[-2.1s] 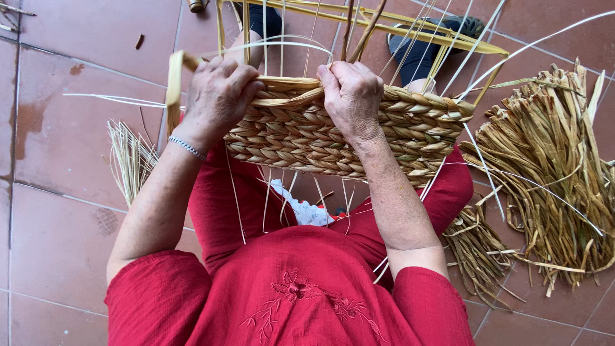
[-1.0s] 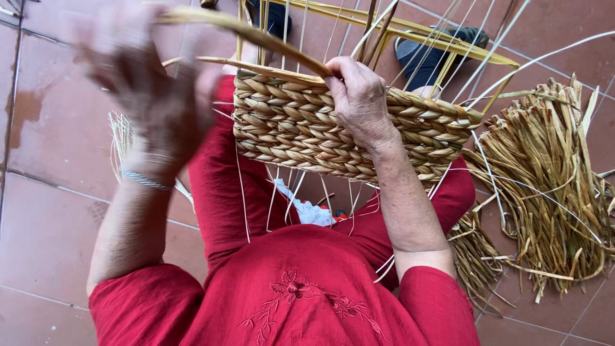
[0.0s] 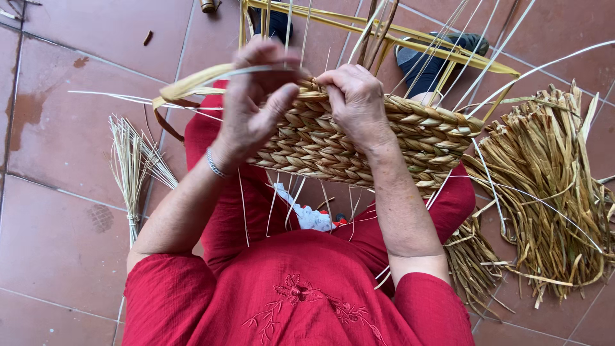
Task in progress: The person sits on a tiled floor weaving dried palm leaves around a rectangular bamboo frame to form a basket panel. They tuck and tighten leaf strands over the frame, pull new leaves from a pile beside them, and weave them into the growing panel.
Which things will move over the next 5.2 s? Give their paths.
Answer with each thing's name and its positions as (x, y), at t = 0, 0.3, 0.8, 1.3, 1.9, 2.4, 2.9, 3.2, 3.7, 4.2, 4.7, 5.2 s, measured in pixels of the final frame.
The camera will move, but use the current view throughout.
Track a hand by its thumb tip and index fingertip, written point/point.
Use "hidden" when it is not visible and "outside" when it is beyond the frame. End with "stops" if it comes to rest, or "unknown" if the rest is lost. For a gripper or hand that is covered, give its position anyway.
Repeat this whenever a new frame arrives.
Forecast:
left hand: (293, 88)/(278, 49) (293, 95)/(293, 74) (326, 86)/(323, 83) (291, 103)/(292, 62) (170, 86)/(168, 87) (135, 45)/(135, 42) (57, 71)/(38, 23) (234, 107)/(231, 91) (273, 89)/(279, 77) (270, 25)/(284, 44) (269, 70)/(263, 31) (237, 73)/(218, 61)
right hand: (324, 82)/(318, 80) (326, 85)/(324, 75) (340, 77)/(346, 73) (326, 83)/(319, 78) (325, 71)/(332, 76) (325, 70)/(331, 74) (327, 72)/(332, 57) (325, 66)/(320, 62) (317, 74)/(320, 70) (320, 71)/(322, 67) (306, 81)/(306, 77) (300, 69)/(313, 45)

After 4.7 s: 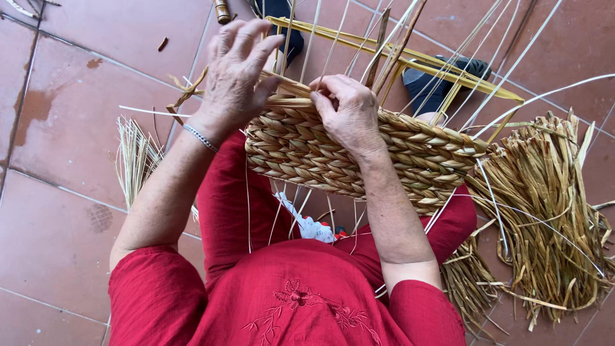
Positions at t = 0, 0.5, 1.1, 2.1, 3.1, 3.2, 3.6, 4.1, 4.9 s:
woven leaf basket panel on rectangular frame: (361, 144) (356, 145) (345, 141) (363, 145) stops
left hand: (282, 82)/(279, 46) (249, 83)/(232, 71) (226, 97)/(214, 86) (252, 57)/(269, 69) (249, 87)/(234, 80) (251, 113)/(237, 104) (238, 69)/(227, 58) (302, 43)/(291, 34) (259, 75)/(252, 43)
right hand: (317, 95)/(317, 91) (310, 82)/(325, 61) (285, 93)/(285, 80) (314, 78)/(316, 72) (309, 80)/(324, 59) (307, 80)/(308, 67) (298, 91)/(298, 82) (311, 78)/(313, 71) (292, 76)/(296, 73)

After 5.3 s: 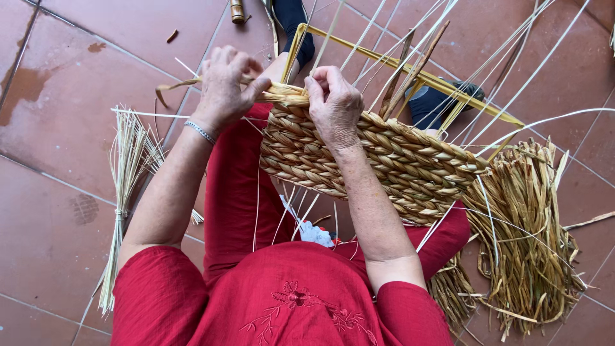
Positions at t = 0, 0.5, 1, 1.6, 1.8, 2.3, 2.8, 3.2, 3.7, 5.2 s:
left hand: (266, 82)/(254, 73) (249, 100)/(238, 93) (300, 70)/(287, 55) (276, 72)/(274, 64) (287, 58)/(291, 48) (267, 48)/(271, 38) (210, 16)/(222, 25) outside/(184, 13) (167, 44)/(217, 47) (285, 75)/(283, 67)
right hand: (309, 78)/(317, 76) (293, 84)/(291, 72) (308, 74)/(311, 72) (313, 73)/(318, 50) (295, 78)/(298, 62) (295, 85)/(301, 71) (350, 145)/(350, 141) (329, 175)/(329, 172) (330, 171)/(328, 164) (341, 106)/(344, 100)

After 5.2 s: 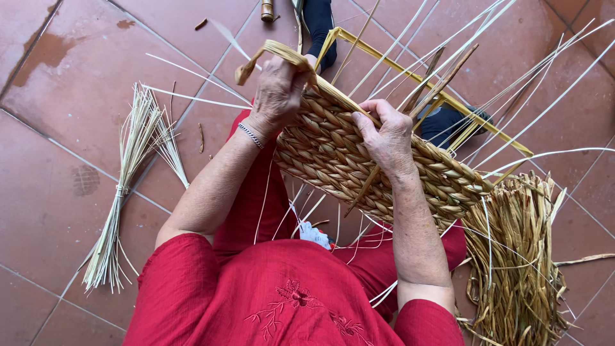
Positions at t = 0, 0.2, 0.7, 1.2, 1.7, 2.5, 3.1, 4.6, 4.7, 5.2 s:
left hand: (306, 75)/(305, 68) (291, 70)/(289, 63) (312, 65)/(319, 62) (332, 57)/(336, 71) (316, 66)/(322, 57) (300, 60)/(301, 51) (303, 63)/(302, 56) (339, 69)/(340, 65) (332, 72)/(332, 68) (331, 74)/(327, 65)
right hand: (357, 114)/(360, 108) (360, 111)/(362, 107) (317, 145)/(319, 137) (335, 80)/(339, 60) (320, 76)/(321, 70) (295, 102)/(305, 88) (379, 154)/(386, 164) (386, 98)/(392, 101) (367, 103)/(375, 90) (352, 104)/(361, 102)

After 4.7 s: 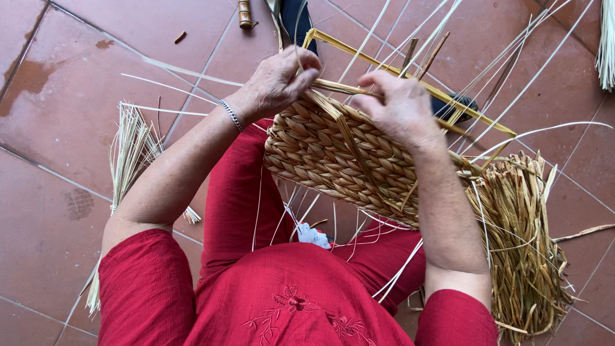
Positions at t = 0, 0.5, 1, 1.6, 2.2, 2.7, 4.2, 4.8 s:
left hand: (314, 72)/(314, 69) (314, 75)/(309, 66) (319, 87)/(326, 78) (310, 113)/(328, 89) (319, 95)/(318, 86) (315, 83)/(311, 75) (344, 104)/(337, 98) (328, 101)/(327, 92)
right hand: (352, 100)/(359, 86) (337, 102)/(346, 100) (332, 125)/(338, 113) (352, 92)/(358, 95) (349, 107)/(363, 100) (348, 116)/(367, 124) (402, 111)/(402, 112) (356, 108)/(374, 107)

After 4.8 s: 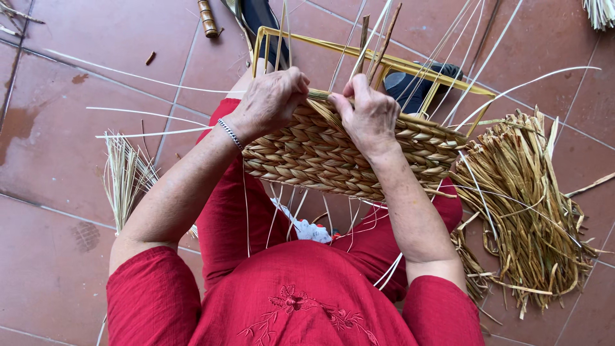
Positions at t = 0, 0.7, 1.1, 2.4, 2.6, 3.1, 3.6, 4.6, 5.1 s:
left hand: (303, 94)/(300, 86) (312, 78)/(320, 68) (316, 99)/(335, 83) (325, 85)/(326, 40) (323, 89)/(330, 77) (330, 109)/(345, 93) (341, 96)/(334, 88) (337, 91)/(335, 86) (345, 110)/(362, 89)
right hand: (332, 96)/(350, 92) (357, 116)/(363, 113) (383, 89)/(393, 87) (352, 132)/(369, 108) (364, 138)/(368, 110) (371, 93)/(377, 89) (362, 110)/(371, 96) (370, 135)/(370, 125) (388, 95)/(391, 88)

